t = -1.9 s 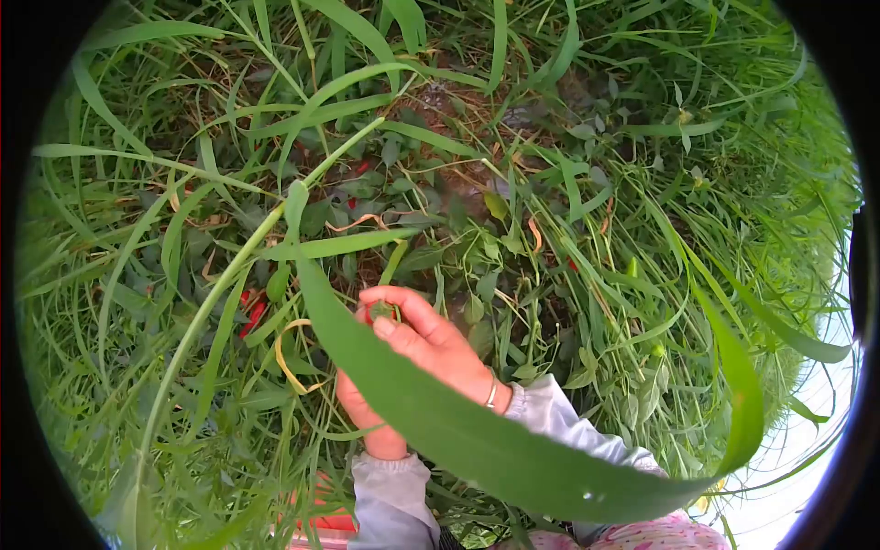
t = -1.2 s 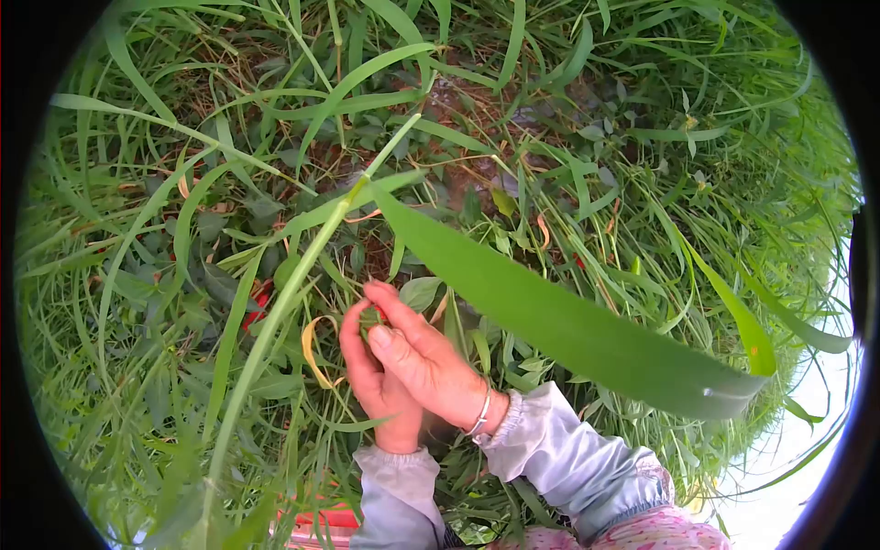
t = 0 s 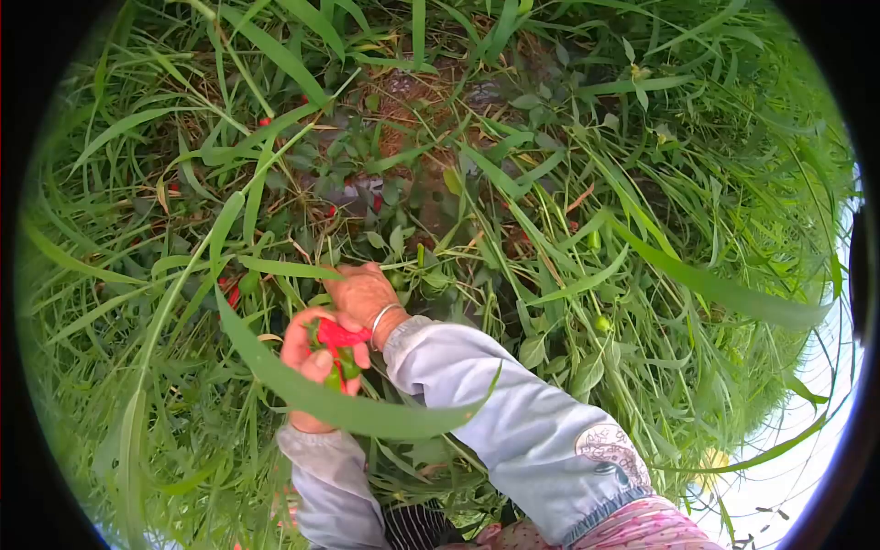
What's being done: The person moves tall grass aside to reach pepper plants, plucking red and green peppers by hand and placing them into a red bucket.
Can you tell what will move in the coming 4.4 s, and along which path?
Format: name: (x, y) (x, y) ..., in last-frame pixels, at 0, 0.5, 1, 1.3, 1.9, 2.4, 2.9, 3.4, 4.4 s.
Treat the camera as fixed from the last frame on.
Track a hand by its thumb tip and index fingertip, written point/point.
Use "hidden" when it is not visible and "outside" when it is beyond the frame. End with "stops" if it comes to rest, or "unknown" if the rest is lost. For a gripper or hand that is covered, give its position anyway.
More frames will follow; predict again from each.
bunch of red and green peppers: (337, 349) (346, 217) (332, 213) (274, 223) (245, 295) (248, 294) (253, 291) (255, 294) (261, 296)
light green pepper: (421, 254) (421, 254) (421, 254) (421, 254) (421, 254) (421, 254) (421, 254) (421, 254) (346, 289)
left hand: (324, 350)/(328, 316) (351, 231)/(342, 213) (336, 227)/(334, 209) (297, 220)/(298, 207) (261, 312)/(266, 286) (268, 310)/(270, 286) (276, 303)/(275, 283) (277, 310)/(275, 284) (281, 311)/(278, 287)
right hand: (333, 307)/(329, 280) (333, 315)/(330, 294) (343, 323)/(328, 305) (386, 276)/(379, 259) (419, 219)/(419, 216) (402, 251)/(388, 215) (459, 328)/(445, 306) (408, 346)/(394, 320) (330, 309)/(345, 293)

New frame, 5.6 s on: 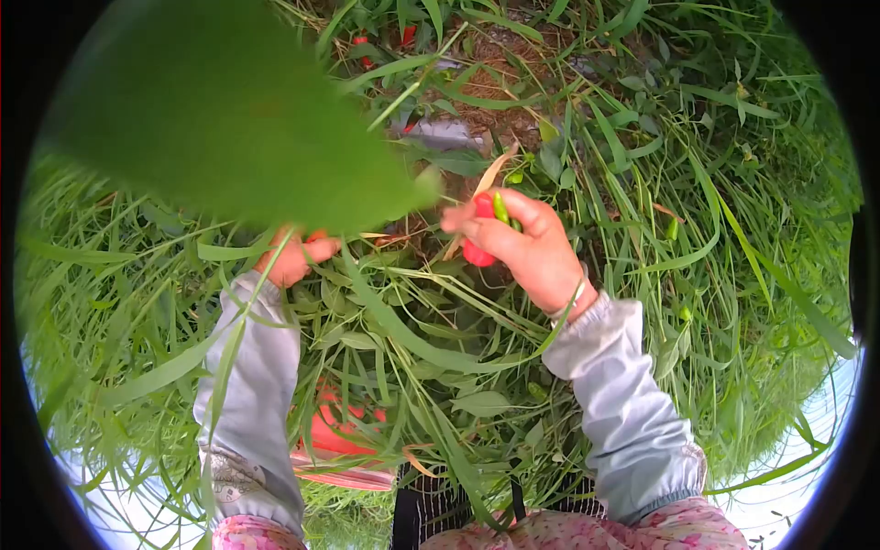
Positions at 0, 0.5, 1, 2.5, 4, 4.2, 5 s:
bunch of red and green peppers: (316, 236) (310, 228) (320, 230) (333, 233) (320, 312) (322, 317) (345, 318)
light green pepper: (500, 210) (432, 203) (373, 216) hidden (441, 234) (448, 289) hidden
curved red pepper: (480, 234) (417, 204) (366, 227) hidden hidden hidden hidden
left hand: (336, 246)/(340, 218) (329, 247)/(332, 218) (334, 248)/(339, 217) (346, 198)/(354, 167) (305, 268)/(328, 245) (320, 275)/(339, 254) (375, 281)/(378, 252)
right hand: (466, 226)/(455, 216) (414, 218)/(414, 200) (371, 239)/(367, 215) (412, 198)/(423, 178) (442, 249)/(426, 221) (449, 305)/(446, 273) (346, 236)/(330, 209)

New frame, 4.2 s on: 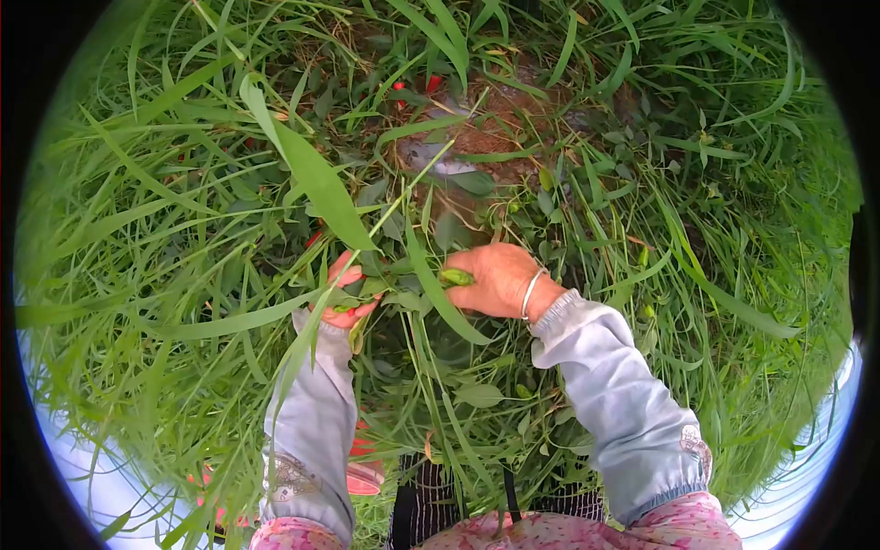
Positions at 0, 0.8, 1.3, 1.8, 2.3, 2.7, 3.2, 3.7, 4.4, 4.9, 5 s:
bunch of red and green peppers: (352, 301) (369, 305) (382, 308) (393, 287) (404, 268) (411, 254) (460, 396) (455, 514) (325, 514) hidden hidden
light green pepper: (457, 278) hidden hidden hidden hidden (500, 183) (557, 345) (493, 502) (295, 508) hidden hidden
curved red pepper: hidden hidden hidden hidden hidden (502, 230) (534, 409) (508, 532) hidden hidden hidden
left hand: (356, 267)/(372, 254) (398, 278)/(401, 257) (408, 283)/(409, 263) (431, 263)/(422, 251) (435, 263)/(434, 242) (426, 259)/(420, 242) (506, 402)/(492, 361) (486, 519)/(469, 499) (307, 507)/(308, 496) (322, 470)/(326, 468) (350, 473)/(349, 464)
right hand: (454, 296)/(454, 274) (381, 240)/(370, 218) (390, 243)/(374, 225) (431, 245)/(427, 221) (464, 215)/(462, 205) (483, 202)/(481, 185) (531, 375)/(520, 332) (479, 521)/(460, 491) (284, 528)/(300, 492) (343, 484)/(346, 475) (388, 447)/(387, 437)

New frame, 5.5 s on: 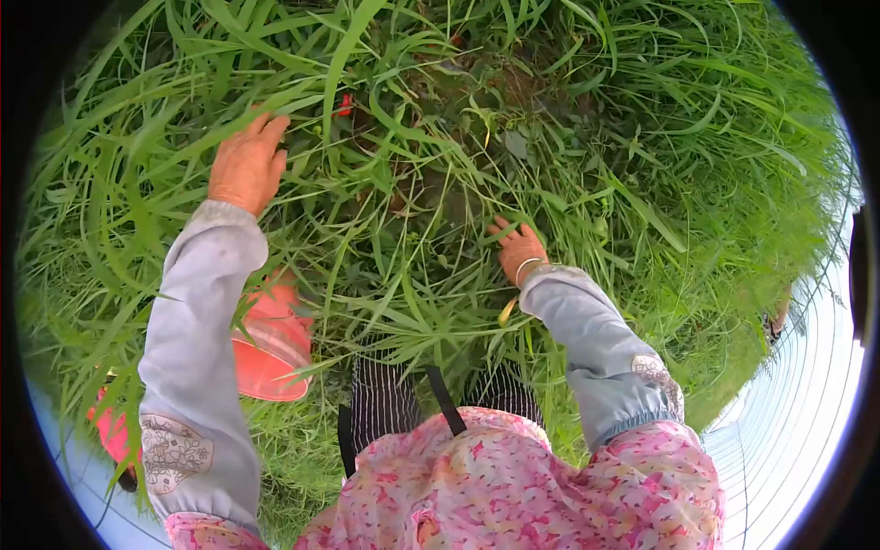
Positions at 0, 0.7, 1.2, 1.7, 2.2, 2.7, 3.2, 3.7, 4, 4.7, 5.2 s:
clump of tall grass: (461, 192) (522, 214) (545, 190) (528, 204) (536, 186) (529, 185) (476, 153) (503, 149) (527, 127) (499, 110) (505, 126)
left hand: (278, 154)/(286, 117) (473, 291)/(467, 261) (553, 314)/(547, 293) (373, 124)/(381, 62) (267, 145)/(262, 101) (268, 156)/(261, 117) (280, 161)/(274, 129) (282, 132)/(285, 120) (322, 119)/(329, 110) (348, 111)/(348, 97) (432, 190)/(439, 180)
right hand: (511, 262)/(503, 254) (530, 261)/(513, 250) (540, 255)/(531, 243) (532, 299)/(529, 278) (556, 291)/(555, 283) (552, 297)/(551, 286) (406, 254)/(404, 251) (473, 151)/(467, 153) (498, 120)/(491, 120) (477, 118)/(471, 121) (456, 132)/(452, 133)

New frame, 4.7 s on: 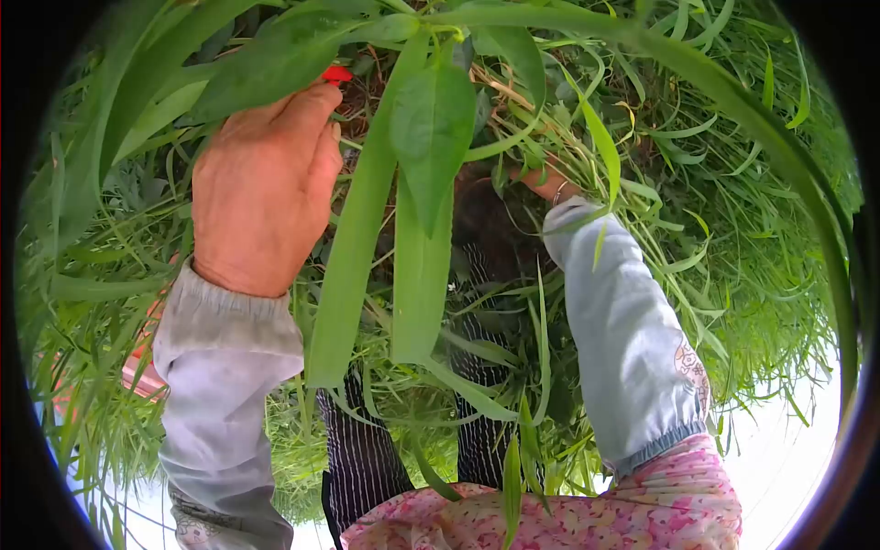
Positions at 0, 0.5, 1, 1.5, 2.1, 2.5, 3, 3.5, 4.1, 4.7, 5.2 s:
clump of tall grass: (557, 137) (562, 169) (558, 165) (553, 191) (526, 184) (501, 179) (609, 151) hidden hidden hidden hidden
leafy pepper plant with red peppers: hidden hidden hidden hidden hidden (549, 42) (549, 42) outside (434, 48) (392, 112) (389, 121)
left hand: (321, 135)/(328, 99) (452, 315)/(467, 297) (497, 213)/(482, 199) (510, 224)/(487, 200) (621, 151)/(627, 136) outside (393, 135)/(402, 106) (397, 168)/(410, 137) (385, 171)/(392, 142) (269, 180)/(277, 147) (528, 312)/(532, 259)
right hand: (526, 141)/(515, 138) (494, 154)/(486, 151) (497, 174)/(492, 169) (495, 200)/(489, 194) (640, 141)/(651, 104) (521, 244)/(519, 190) (633, 61)/(613, 40) outside (415, 87)/(414, 27) (431, 118)/(409, 74) (418, 144)/(391, 103)

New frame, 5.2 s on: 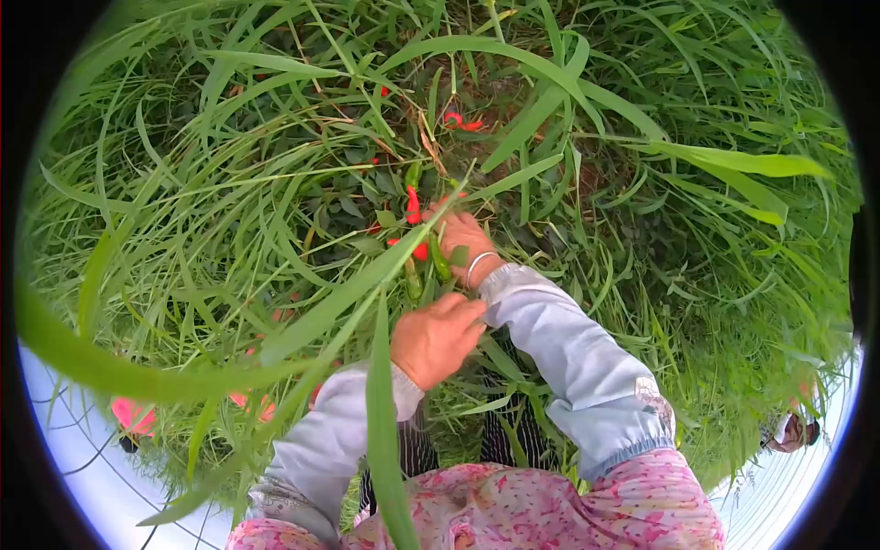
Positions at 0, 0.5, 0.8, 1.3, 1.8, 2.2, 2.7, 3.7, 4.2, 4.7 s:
slender green pepper: (439, 258) (427, 240) (406, 250) (360, 271) (412, 340) (397, 329) (433, 218) (417, 260) (447, 236) (366, 289)
leafy pepper plant with red peppers: (424, 236) (428, 226) (419, 231) (430, 226) (445, 232) (480, 237) (482, 238) (484, 241) (471, 248) (463, 251)
left hand: (473, 325)/(472, 303) (437, 260)/(418, 249) (463, 308)/(460, 283) (389, 277)/(389, 276) (434, 363)/(437, 355) (413, 342)/(410, 332) (456, 226)/(446, 224) (445, 264)/(442, 261) (471, 246)/(464, 246) (393, 288)/(385, 274)
right hand: (438, 251)/(422, 229) (435, 256)/(425, 226) (433, 255)/(419, 226) (440, 252)/(426, 224) (442, 232)/(443, 203) (514, 208)/(471, 179) (511, 223)/(471, 186) (478, 218)/(468, 209) (462, 233)/(456, 221) (458, 236)/(455, 229)

